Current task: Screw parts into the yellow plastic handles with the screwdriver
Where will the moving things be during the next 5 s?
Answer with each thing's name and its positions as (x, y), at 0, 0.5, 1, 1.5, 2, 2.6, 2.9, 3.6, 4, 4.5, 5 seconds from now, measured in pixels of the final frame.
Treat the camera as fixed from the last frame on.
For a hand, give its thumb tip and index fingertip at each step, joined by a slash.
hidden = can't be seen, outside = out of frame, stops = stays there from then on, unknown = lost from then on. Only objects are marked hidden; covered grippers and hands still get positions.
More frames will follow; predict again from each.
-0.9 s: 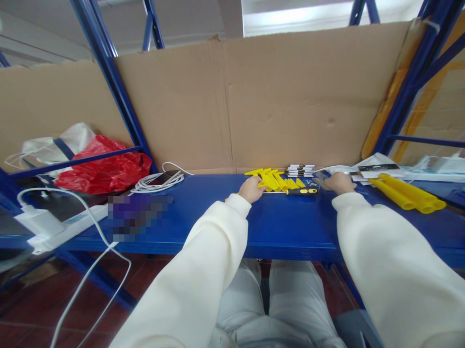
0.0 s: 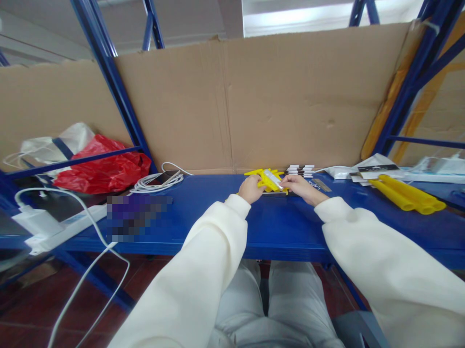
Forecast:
yellow plastic scraper handle: (263, 183) (263, 183) (264, 183) (264, 183) (270, 183) (271, 186) (273, 188) (277, 191) (276, 190) (272, 187) (272, 187)
metal scraper blade: (273, 180) (273, 179) (274, 178) (275, 178) (278, 178) (279, 180) (282, 185) (288, 191) (287, 190) (279, 183) (279, 183)
left hand: (263, 187)/(263, 181) (264, 186)/(265, 181) (264, 186)/(266, 181) (265, 186)/(266, 182) (268, 188)/(273, 178) (269, 190)/(277, 183) (271, 191)/(281, 184) (277, 194)/(287, 187) (276, 193)/(286, 186) (269, 189)/(278, 182) (270, 190)/(279, 183)

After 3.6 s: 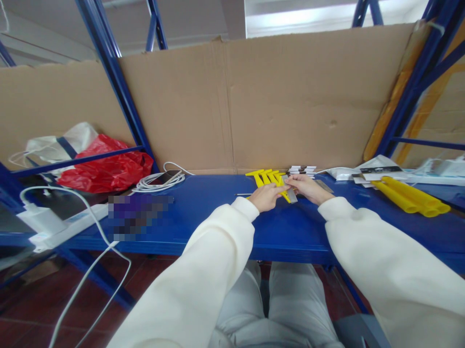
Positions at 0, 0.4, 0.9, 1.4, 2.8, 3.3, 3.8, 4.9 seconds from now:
metal scraper blade: (290, 191) (289, 191) (281, 183) (281, 184) (282, 185) (280, 184) (279, 183) (277, 181)
yellow plastic clamp plate: hidden hidden hidden hidden (301, 183) (303, 172) (306, 172) (287, 186)
left hand: (279, 194)/(289, 188) (277, 193)/(287, 187) (270, 190)/(279, 183) stops
right hand: (277, 180)/(287, 184) (276, 178)/(286, 183) (276, 185)/(286, 187) (276, 190)/(286, 191) (303, 185)/(301, 181) (306, 176)/(307, 178) (303, 164)/(301, 168) (279, 182)/(284, 183)

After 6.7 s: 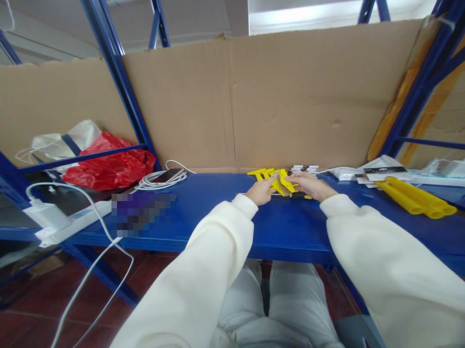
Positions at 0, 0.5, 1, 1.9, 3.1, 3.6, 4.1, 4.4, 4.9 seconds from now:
left hand: (273, 190)/(279, 173) (273, 190)/(278, 173) (273, 190)/(278, 177) (272, 188)/(278, 182) (270, 187)/(277, 182) (272, 187)/(279, 181) (273, 189)/(278, 182) (274, 190)/(280, 185) (275, 193)/(281, 188)
right hand: (277, 178)/(284, 181) (272, 181)/(285, 183) (274, 180)/(281, 182) (272, 182)/(284, 185) (274, 184)/(284, 187) (273, 183)/(283, 187) (316, 182)/(315, 185) (316, 186)/(313, 188) (313, 188)/(315, 190)

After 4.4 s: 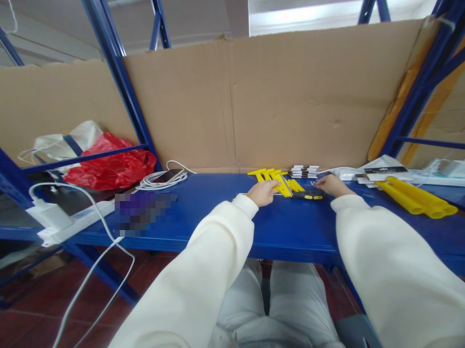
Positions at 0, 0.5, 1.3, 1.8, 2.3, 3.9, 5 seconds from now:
left hand: (274, 190)/(280, 185) (276, 193)/(282, 188) (278, 194)/(284, 190) (278, 194)/(285, 189) (273, 187)/(278, 183) (270, 188)/(275, 174) (271, 188)/(276, 175)
right hand: (317, 186)/(314, 188) (313, 188)/(315, 190) (281, 180)/(283, 182) (281, 180)/(283, 177) (275, 178)/(281, 183) unknown

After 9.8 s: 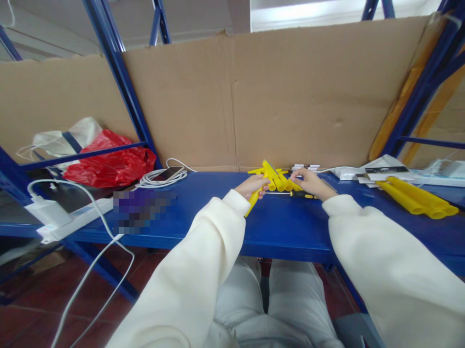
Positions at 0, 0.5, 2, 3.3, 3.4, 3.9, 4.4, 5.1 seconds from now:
metal scraper blade: hidden hidden (277, 165) (277, 165) (277, 165) (268, 161) hidden hidden
yellow plastic clamp plate: (270, 172) (274, 174) (275, 171) (275, 170) (275, 170) (267, 166) (261, 167) (260, 167)
black and yellow screwdriver: (299, 194) (299, 194) (299, 194) (299, 194) (299, 194) (299, 194) (298, 193) (294, 175)
left hand: (270, 184)/(271, 181) (276, 186)/(275, 183) (277, 184)/(277, 181) (278, 182)/(276, 180) (277, 182)/(275, 180) (271, 178)/(268, 175) (266, 179)/(263, 175) (266, 178)/(262, 174)
right hand: (289, 177)/(291, 179) (277, 179)/(282, 182) (279, 176)/(285, 173) (279, 174)/(285, 174) (279, 173)/(285, 174) (279, 184)/(291, 182) (307, 201)/(307, 194) (301, 173)/(307, 173)

